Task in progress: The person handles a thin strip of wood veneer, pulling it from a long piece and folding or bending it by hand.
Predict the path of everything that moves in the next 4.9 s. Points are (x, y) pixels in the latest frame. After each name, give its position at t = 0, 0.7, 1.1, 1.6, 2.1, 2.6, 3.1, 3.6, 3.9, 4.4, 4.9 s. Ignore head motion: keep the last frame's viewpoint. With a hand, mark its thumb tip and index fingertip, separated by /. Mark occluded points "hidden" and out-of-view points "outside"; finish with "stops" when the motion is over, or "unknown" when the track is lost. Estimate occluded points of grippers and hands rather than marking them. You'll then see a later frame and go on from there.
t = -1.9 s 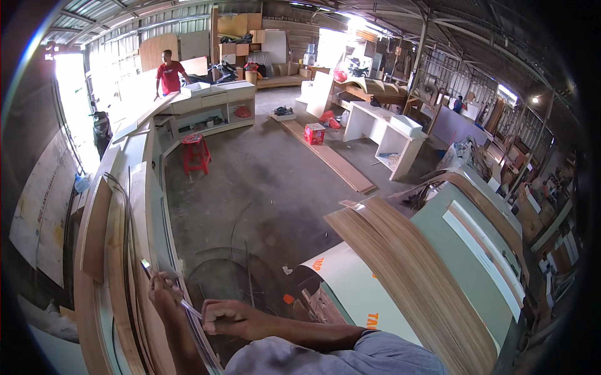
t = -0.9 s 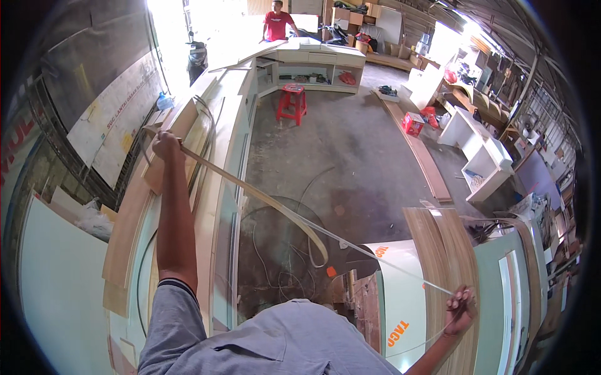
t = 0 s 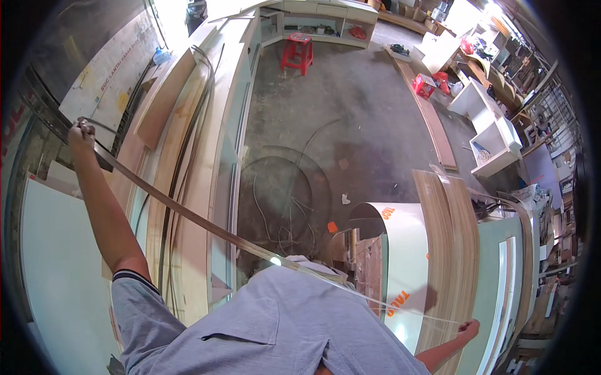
thin wood veneer edging strip: (211, 228) (196, 225) (226, 158) (263, 157) (265, 157) (254, 165) (240, 177) (243, 204) (232, 228) (186, 220) (166, 201)
clear protective film ribbon: (404, 310) (282, 256) (321, 244) (340, 228) (371, 201) (409, 217) (426, 229) (431, 249) (420, 277) (272, 242) (247, 211)
left hand: (78, 118)/(83, 114) (60, 121)/(65, 119) (106, 125)/(142, 123) (230, 131)/(250, 136) (169, 114)/(186, 114) (131, 120)/(146, 120) (114, 133)/(126, 133) (96, 152)/(104, 150) (91, 156)/(99, 153) (79, 154)/(84, 151) (63, 164)/(77, 155)
right hand: (470, 317)/(468, 319) (293, 269)/(298, 262) (292, 196)/(285, 202) (326, 158)/(325, 170) (415, 210)/(409, 217) (469, 231)/(463, 239) (491, 244)/(486, 250) (500, 257)/(497, 263) (471, 276)/(472, 276) (290, 244)/(290, 236) (255, 218)/(250, 221)

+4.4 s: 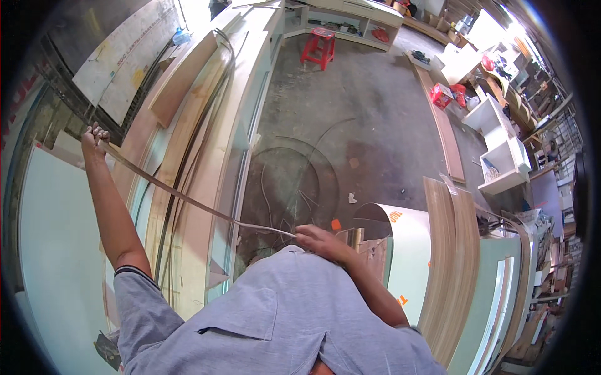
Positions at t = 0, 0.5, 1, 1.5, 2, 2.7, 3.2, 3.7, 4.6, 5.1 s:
thin wood veneer edging strip: (193, 202) (175, 180) (226, 154) (237, 174) (281, 170) (283, 176) (280, 180) (253, 206) (268, 186) (262, 190)
clear protective film ribbon: (280, 232) (261, 197) (296, 215) (313, 222) (361, 205) (453, 229) (475, 240) (470, 259) (298, 217) (355, 232)
left hand: (90, 124)/(95, 121) (72, 132)/(88, 124) (271, 164)/(289, 167) (263, 170)/(273, 173) (225, 152)/(234, 156) (194, 144)/(200, 146) (152, 135)/(158, 136) (139, 148)/(156, 142) (240, 135)/(262, 143) (185, 135)/(207, 135)
right hand: (298, 235)/(298, 227) (268, 205)/(263, 207) (258, 131)/(242, 138) (296, 138)/(278, 149) (415, 186)/(399, 198) (525, 225)/(517, 227) (550, 242)/(547, 237) (554, 247)/(552, 240) (305, 232)/(308, 228) (361, 234)/(361, 240)

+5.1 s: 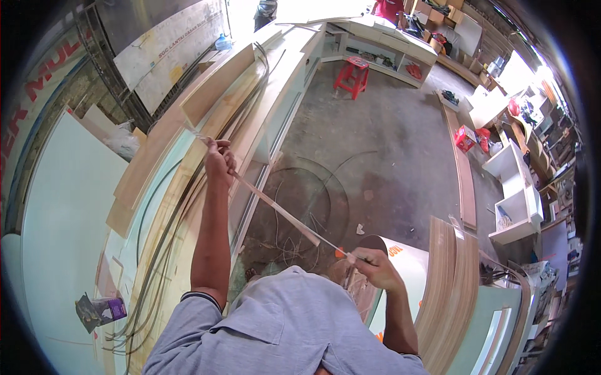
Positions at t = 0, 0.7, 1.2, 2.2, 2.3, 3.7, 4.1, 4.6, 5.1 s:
thin wood veneer edging strip: (268, 201) (255, 173) (237, 113) (287, 135) (290, 135) (216, 156) (241, 194) (240, 239) (240, 239)
clear protective film ribbon: (346, 254) (389, 249) (419, 229) (383, 223) (381, 221) (302, 196) (373, 204) (350, 213) (392, 220)
left hand: (208, 136)/(227, 140) (173, 100)/(196, 100) (163, 39)/(193, 36) (151, 118)/(164, 112) (147, 117)/(158, 112) (218, 129)/(225, 128) (152, 191)/(159, 196) (323, 217)/(332, 216) (208, 256)/(212, 260)
right hand: (350, 257)/(350, 263) (421, 267)/(418, 273) (429, 219)/(422, 217) (438, 156)/(419, 154) (437, 154)/(418, 153) (348, 124)/(340, 132) (410, 166)/(402, 174) (357, 171)/(353, 182) (412, 180)/(410, 186)

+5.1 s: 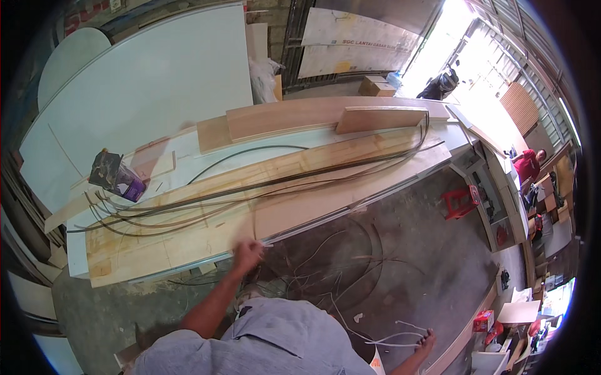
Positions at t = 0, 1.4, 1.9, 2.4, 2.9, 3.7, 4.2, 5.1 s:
thin wood veneer edging strip: hidden (330, 163) (334, 150) (294, 165) (285, 225) (320, 262) (325, 269) (263, 218)
left hand: (260, 244)/(259, 249) (267, 192)/(259, 186) (283, 166)/(275, 159) (204, 183)/(194, 185) (317, 191)/(320, 200) (337, 251)/(341, 263) (339, 247)/(342, 260) (228, 302)/(233, 275)
right hand: (434, 327)/(429, 329) (280, 187)/(278, 190) (282, 175)/(277, 167) (389, 151)/(384, 148) (333, 249)/(328, 243) outside outside (232, 289)/(228, 284)

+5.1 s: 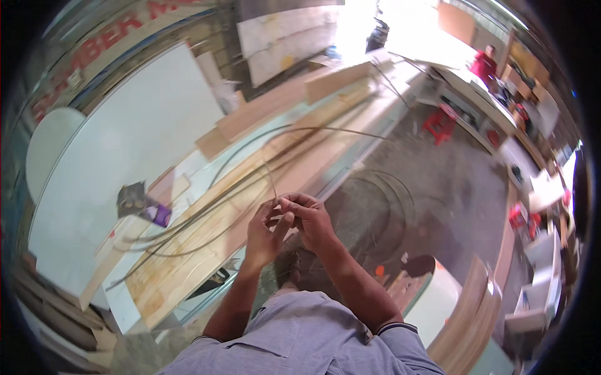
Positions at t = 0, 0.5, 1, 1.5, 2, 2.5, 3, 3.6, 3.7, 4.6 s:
thin wood veneer edging strip: (286, 130) (247, 120) (265, 109) (246, 119) (266, 136) (254, 132) (198, 147) (208, 132) (213, 125) (227, 115)
left hand: (288, 212)/(281, 198) (195, 167)/(203, 176) (165, 140)/(172, 152) (154, 142)/(160, 152) (135, 147)/(139, 158) (114, 143)/(121, 150) (103, 128)/(110, 135) (184, 121)/(199, 122) (193, 112)/(208, 115) (229, 103)/(239, 110)
right hand: (286, 198)/(281, 200) (213, 169)/(211, 171) (235, 128)/(235, 129) (268, 100)/(264, 99) (351, 101)/(345, 97) (371, 178)/(373, 173) (215, 146)/(212, 137) (217, 134)/(217, 141) (224, 128)/(223, 135) (243, 120)/(241, 124)

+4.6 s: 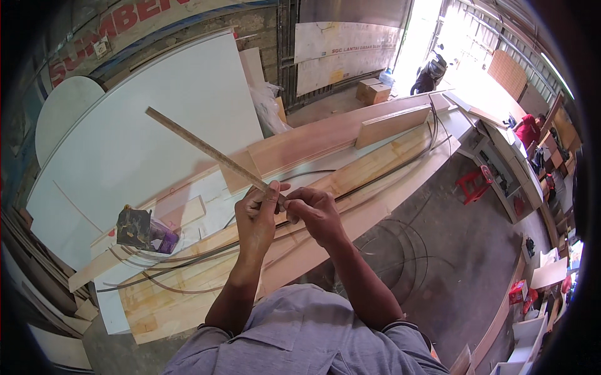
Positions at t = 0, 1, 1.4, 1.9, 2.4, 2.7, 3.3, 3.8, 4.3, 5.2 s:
thin wood veneer edging strip: (268, 190) (279, 194) (298, 201) (301, 208) (310, 214) (313, 214) (318, 215) (322, 211) (321, 212) (315, 217)
clear protective film ribbon: hidden hidden hidden hidden hidden (328, 227) (343, 231) (372, 240) (387, 238) (395, 264)
left hand: (276, 181)/(287, 188) (284, 185)/(294, 191) (285, 183)/(294, 188) (309, 201)/(313, 202) (295, 196)/(305, 202) (279, 185)/(292, 194) (247, 161)/(258, 170) (213, 144)/(222, 153) (177, 153)/(185, 160) (148, 159)/(155, 162)
right hand: (290, 201)/(285, 204) (300, 205)/(293, 205) (315, 197)/(312, 194) (316, 210)/(320, 208) (327, 224)/(330, 224) (333, 225)/(335, 224) (360, 232)/(360, 230) (407, 249)/(405, 248) (449, 254)/(448, 254) (444, 279)/(441, 282)

